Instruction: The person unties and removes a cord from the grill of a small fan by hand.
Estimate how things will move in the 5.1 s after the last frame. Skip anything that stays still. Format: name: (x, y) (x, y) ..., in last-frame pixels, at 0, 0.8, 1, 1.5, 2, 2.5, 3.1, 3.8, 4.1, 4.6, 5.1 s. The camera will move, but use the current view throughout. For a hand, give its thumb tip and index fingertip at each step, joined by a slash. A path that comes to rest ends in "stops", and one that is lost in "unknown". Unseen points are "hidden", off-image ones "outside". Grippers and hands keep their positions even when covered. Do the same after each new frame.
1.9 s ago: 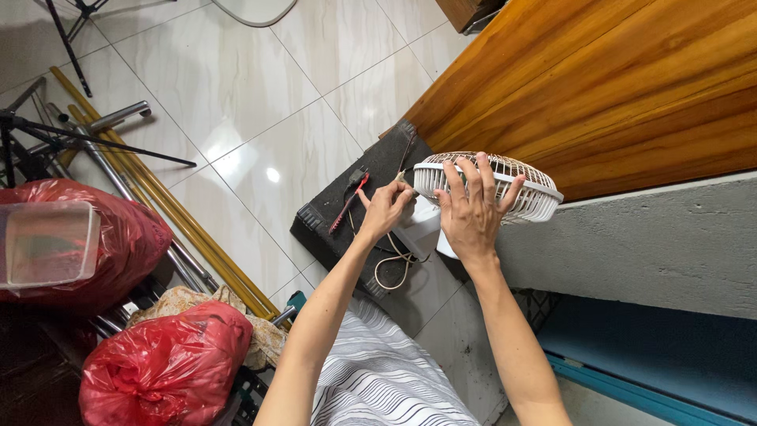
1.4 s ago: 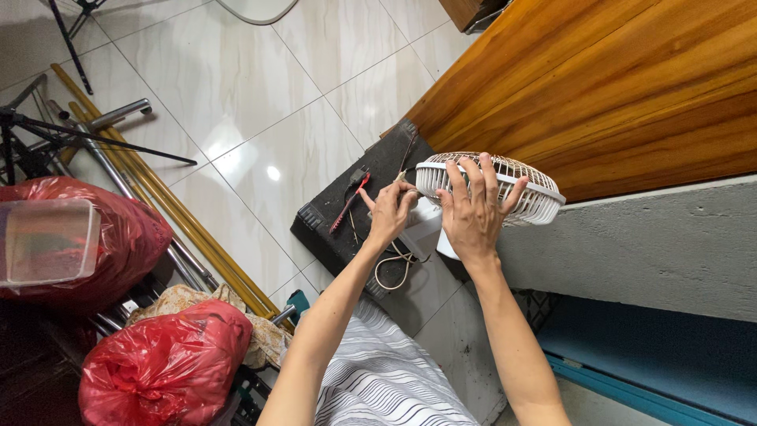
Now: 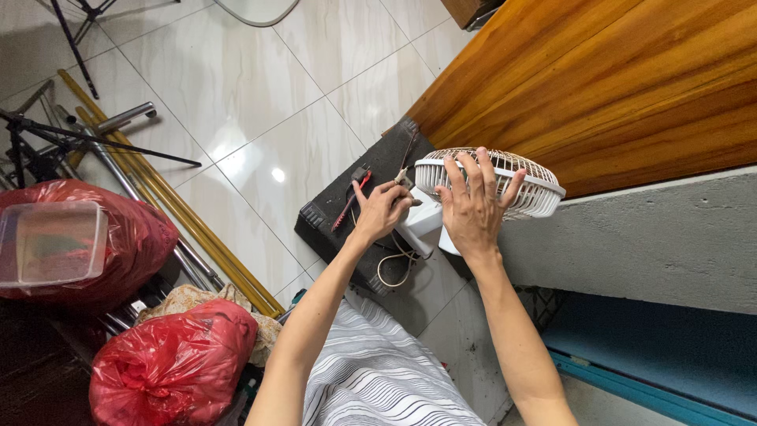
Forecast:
left hand: (411, 200)/(410, 197) (425, 208)/(419, 204) (419, 204)/(414, 201) (420, 208)/(415, 203) (424, 201)/(417, 197) (427, 207)/(423, 203) (419, 204)/(413, 201) (425, 209)/(420, 205) (416, 209)/(410, 206) (429, 211)/(424, 207) (425, 207)/(418, 204)
right hand: (435, 190)/(445, 161) (474, 199)/(492, 175) (474, 199)/(492, 175) (470, 199)/(494, 172) stops

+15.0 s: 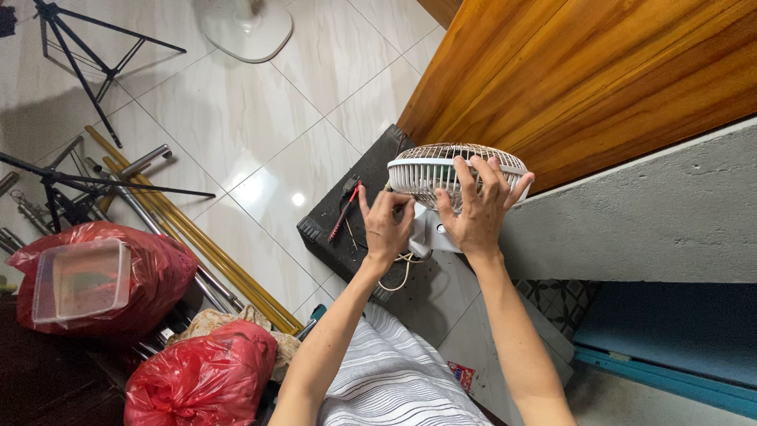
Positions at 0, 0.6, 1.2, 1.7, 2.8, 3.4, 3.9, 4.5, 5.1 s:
left hand: (412, 199)/(407, 201) (411, 201)/(404, 202) (411, 209)/(403, 210) (418, 206)/(411, 205) (413, 198)/(405, 200) (414, 203)/(406, 205) (415, 202)/(408, 204) (415, 215)/(410, 212) (418, 202)/(410, 203)

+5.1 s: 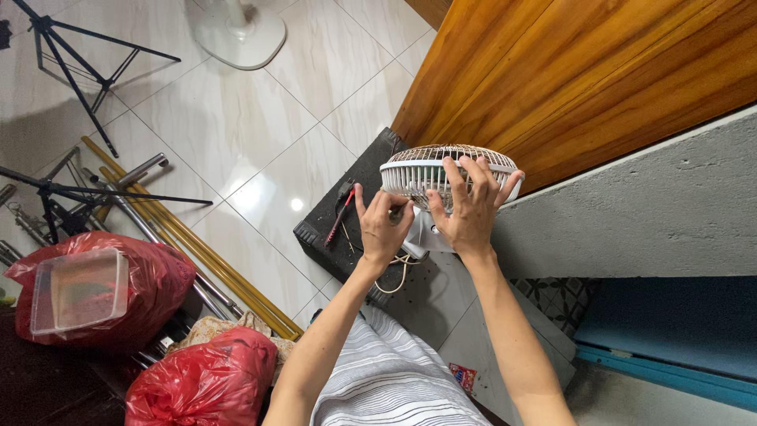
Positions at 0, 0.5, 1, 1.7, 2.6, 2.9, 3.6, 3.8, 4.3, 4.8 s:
grey-beige cloth rag: hidden hidden hidden (401, 211) (407, 210) (401, 220) (414, 237) (416, 237) (407, 261) (413, 245)
left hand: (411, 205)/(403, 206) (414, 206)/(409, 206) (406, 200)/(399, 202) (412, 206)/(404, 207) (419, 204)/(413, 203) (418, 216)/(412, 211) (415, 262)/(406, 226) (411, 252)/(407, 236) (414, 247)/(411, 234) (414, 245)/(424, 220)
right hand: (429, 192)/(445, 162) (428, 190)/(444, 161) (427, 190)/(445, 162) (429, 189)/(444, 161) (429, 187)/(445, 159) (438, 194)/(453, 166) (424, 240)/(430, 234) (435, 237)/(439, 231) (434, 239)/(449, 224) (420, 248)/(418, 239)

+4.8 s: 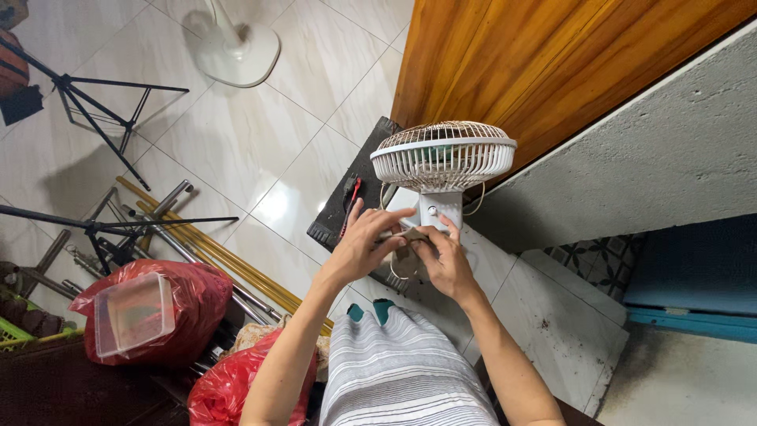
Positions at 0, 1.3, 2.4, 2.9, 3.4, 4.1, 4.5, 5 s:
grey-beige cloth rag: (406, 241) (398, 217) (395, 219) (393, 229) (393, 227) (394, 234) (395, 222) (399, 234)
left hand: (402, 243)/(410, 215) (398, 224)/(394, 210) (398, 188)/(385, 152) stops
right hand: (416, 242)/(414, 233) (406, 202)/(412, 192) (415, 199)/(417, 197) (420, 201)/(421, 195) (413, 198)/(416, 195) (421, 208)/(422, 202) (421, 201)/(424, 202) (424, 201)/(427, 195)

